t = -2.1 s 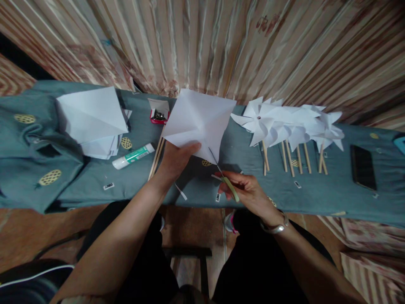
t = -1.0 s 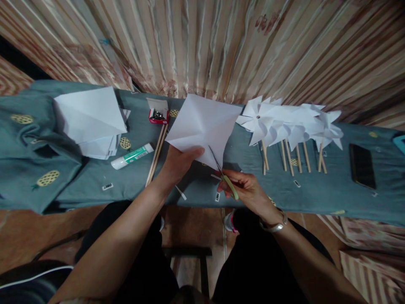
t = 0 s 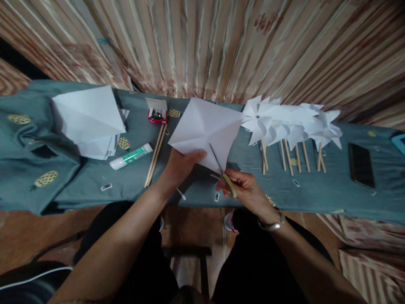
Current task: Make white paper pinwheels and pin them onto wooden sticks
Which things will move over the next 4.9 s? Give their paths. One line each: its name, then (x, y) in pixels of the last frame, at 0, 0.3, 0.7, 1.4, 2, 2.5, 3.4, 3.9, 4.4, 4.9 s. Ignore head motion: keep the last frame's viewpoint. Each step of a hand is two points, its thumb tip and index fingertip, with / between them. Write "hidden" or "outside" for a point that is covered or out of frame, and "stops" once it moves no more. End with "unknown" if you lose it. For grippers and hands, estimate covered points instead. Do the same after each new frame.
creased white paper square: (206, 133) (206, 133) (206, 134) (193, 125) (223, 159) (228, 134) (188, 118) (196, 121) stops
green-handled scissors: (223, 173) (223, 173) (223, 173) (222, 178) (256, 150) (263, 144) (226, 177) stops
left hand: (207, 152)/(201, 139) (207, 152)/(201, 141) (207, 153)/(201, 142) (195, 143)/(190, 130) (211, 166)/(210, 159) (210, 148)/(211, 150) (176, 124)/(176, 117) (183, 128)/(184, 118) stops
right hand: (218, 182)/(220, 186) (219, 182)/(220, 185) (218, 181)/(221, 188) (221, 190)/(215, 183) (243, 161)/(246, 155) (243, 147)/(248, 149) (220, 188)/(214, 183) (220, 187)/(215, 184) (221, 188)/(216, 184) (219, 190)/(215, 184)

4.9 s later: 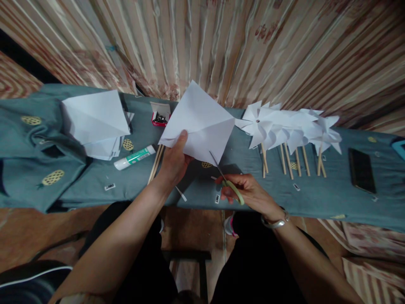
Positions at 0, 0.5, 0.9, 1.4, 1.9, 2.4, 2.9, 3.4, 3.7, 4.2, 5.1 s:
creased white paper square: (198, 127) (197, 127) (200, 130) (200, 130) (205, 133) (208, 137) (208, 138) (207, 138) (204, 135) (209, 145) (219, 147)
green-handled scissors: (225, 179) (225, 179) (225, 178) (224, 177) (225, 176) (225, 176) (224, 175) (223, 175) (220, 177) (270, 152) (251, 150)
left hand: (186, 131)/(185, 123) (185, 132)/(185, 123) (188, 134)/(189, 125) (188, 134)/(189, 125) (191, 138)/(194, 130) (195, 141)/(198, 137) (195, 141)/(198, 136) (194, 141)/(198, 137) (190, 137)/(192, 130) (196, 140)/(197, 135) (224, 159)/(217, 146)
right hand: (220, 192)/(216, 186) (219, 193)/(216, 185) (218, 190)/(214, 184) (217, 189)/(213, 183) (217, 188)/(214, 182) (217, 186)/(214, 182) (217, 184)/(214, 183) (214, 185)/(214, 184) (214, 187)/(211, 186) (255, 160)/(255, 152) (233, 153)/(238, 149)

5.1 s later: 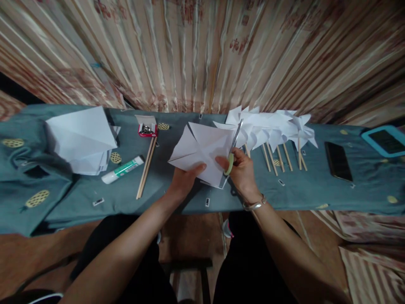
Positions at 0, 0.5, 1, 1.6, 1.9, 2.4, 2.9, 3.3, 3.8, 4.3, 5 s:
creased white paper square: (202, 153) (171, 130) (179, 135) (180, 135) (178, 135) (177, 134) (183, 137) (182, 137) (186, 140) (189, 141) (191, 143)
green-handled scissors: (232, 153) (209, 183) (210, 181) (208, 179) stops
left hand: (207, 164)/(202, 152) (179, 143)/(170, 130) (187, 149)/(178, 136) (186, 149)/(176, 133) (185, 149)/(177, 135) (185, 149)/(177, 136) (187, 152)/(179, 137) (186, 152)/(180, 138) (189, 155)/(183, 143) (191, 158)/(187, 149) (192, 159)/(187, 150)
right hand: (215, 158)/(220, 153) (201, 194)/(202, 192) (202, 188)/(203, 190) (201, 188)/(202, 190) (201, 189)/(201, 189) (200, 190)/(202, 188) (200, 190)/(200, 188) (199, 191)/(201, 187) stops

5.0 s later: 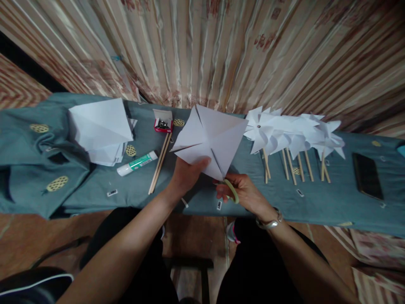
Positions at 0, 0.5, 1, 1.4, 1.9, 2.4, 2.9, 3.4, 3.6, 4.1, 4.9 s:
creased white paper square: (209, 141) (210, 140) (210, 141) (210, 142) (192, 132) (231, 169) (236, 142) (197, 130) (190, 126) (199, 130) (200, 130)
green-handled scissors: (224, 179) (223, 178) (223, 178) (222, 178) (243, 181) (260, 156) (267, 151) (238, 171) (230, 187) (228, 183) (228, 183)
left hand: (209, 159)/(204, 148) (210, 159)/(205, 150) (210, 159)/(204, 151) (210, 159)/(204, 151) (195, 146)/(189, 138) (215, 176)/(216, 173) (213, 152)/(220, 154) (207, 150)/(199, 136) (200, 145)/(192, 131) (207, 151)/(198, 135) (208, 151)/(198, 136)
right hand: (213, 192)/(217, 189) (212, 191)/(215, 188) (210, 189)/(214, 189) (211, 187)/(212, 188) (237, 188)/(233, 188) (251, 162)/(247, 164) (247, 153)/(249, 152) (235, 171)/(221, 176) (229, 190)/(215, 194) (226, 188)/(215, 193) (223, 191)/(217, 194)

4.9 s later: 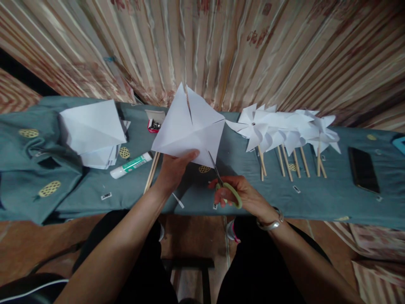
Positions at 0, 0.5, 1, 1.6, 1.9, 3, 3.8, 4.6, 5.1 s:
creased white paper square: (192, 130) (191, 131) (194, 133) (197, 136) (202, 140) (204, 141) (205, 142) (195, 146) (195, 158)
green-handled scissors: (221, 182) (221, 182) (221, 181) (221, 181) (222, 180) (222, 179) (221, 179) (241, 168) (242, 167)
left hand: (201, 151)/(191, 135) (200, 151)/(192, 137) (203, 154)/(194, 138) (204, 156)/(198, 142) (208, 160)/(201, 145) (209, 162)/(204, 152) (209, 162)/(204, 147) (205, 161)/(198, 150) (215, 187)/(217, 193)
right hand: (216, 191)/(212, 193) (214, 192)/(212, 192) (214, 192)/(212, 191) (213, 189)/(211, 191) (215, 190)/(212, 188) (211, 190)/(213, 189) (209, 190)/(212, 189) (244, 176)/(248, 165) (245, 166)/(243, 164)

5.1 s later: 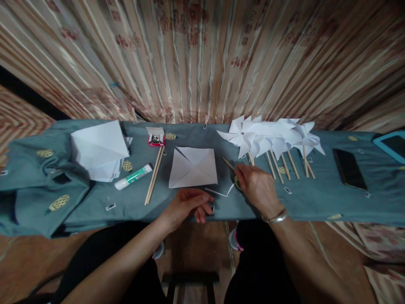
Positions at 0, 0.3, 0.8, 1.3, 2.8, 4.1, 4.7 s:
green and white glue tube: (134, 177) (134, 177) (134, 177) (134, 177) (133, 178) (202, 153) (199, 152)
left hand: (209, 192)/(212, 197) (191, 177)/(199, 167) (194, 181)/(197, 166) (189, 173)/(191, 161) (133, 182)/(133, 172) (182, 179)/(192, 171) (189, 177)/(195, 172)
right hand: (237, 171)/(235, 170) (208, 167)/(202, 158) (200, 173)/(196, 162) (195, 168)/(193, 156) (196, 167)/(195, 153) (194, 158)/(195, 156) (191, 161)/(193, 160)

